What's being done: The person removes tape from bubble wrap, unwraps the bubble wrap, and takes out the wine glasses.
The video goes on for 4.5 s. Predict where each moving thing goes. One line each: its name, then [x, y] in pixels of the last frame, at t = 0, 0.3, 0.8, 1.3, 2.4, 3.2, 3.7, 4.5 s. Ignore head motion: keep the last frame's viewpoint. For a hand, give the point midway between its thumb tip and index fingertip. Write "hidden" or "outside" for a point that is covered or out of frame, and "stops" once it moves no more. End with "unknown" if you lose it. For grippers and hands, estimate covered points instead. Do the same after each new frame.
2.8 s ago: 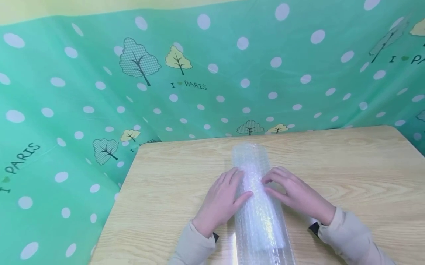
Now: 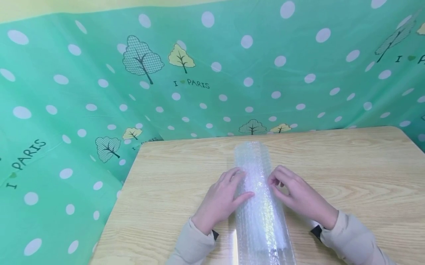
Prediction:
left hand: [248, 183] [248, 183] [247, 183] [247, 184] [244, 183] [240, 182] stops
right hand: [270, 188] [269, 189] [267, 188] [266, 189] [259, 186] [262, 186] [266, 185] [269, 186]

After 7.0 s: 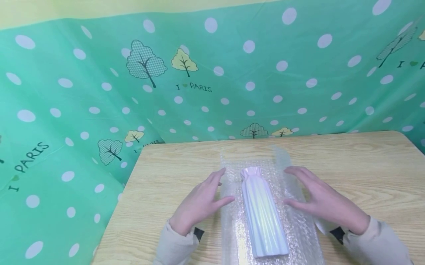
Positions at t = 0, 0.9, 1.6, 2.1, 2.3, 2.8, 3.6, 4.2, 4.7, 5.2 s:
left hand: [228, 183] [213, 192] [205, 193] [200, 195] [199, 195] [199, 193] [208, 188] [222, 181] [230, 181] [237, 188]
right hand: [283, 186] [301, 186] [308, 187] [315, 186] [318, 186] [324, 182] [311, 178] [283, 176] [271, 174] [263, 182]

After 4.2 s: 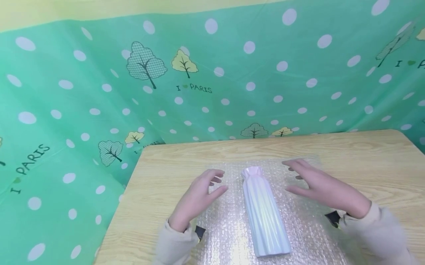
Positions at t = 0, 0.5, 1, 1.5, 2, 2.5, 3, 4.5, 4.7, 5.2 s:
white ribbed vase: [264, 211] [264, 211] [264, 211] [265, 211] [265, 211] [265, 211] [266, 211] [265, 203] [265, 200] [262, 192]
left hand: [224, 182] [231, 181] [238, 188] [244, 190] [249, 190] [250, 190] [251, 190] [250, 183] [250, 182] [250, 179]
right hand: [283, 175] [272, 173] [264, 181] [261, 183] [260, 185] [260, 185] [262, 184] [263, 177] stops

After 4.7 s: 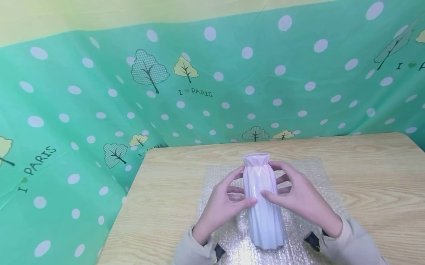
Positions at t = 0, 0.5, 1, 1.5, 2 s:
white ribbed vase: [263, 202] [261, 194] [260, 186] stops

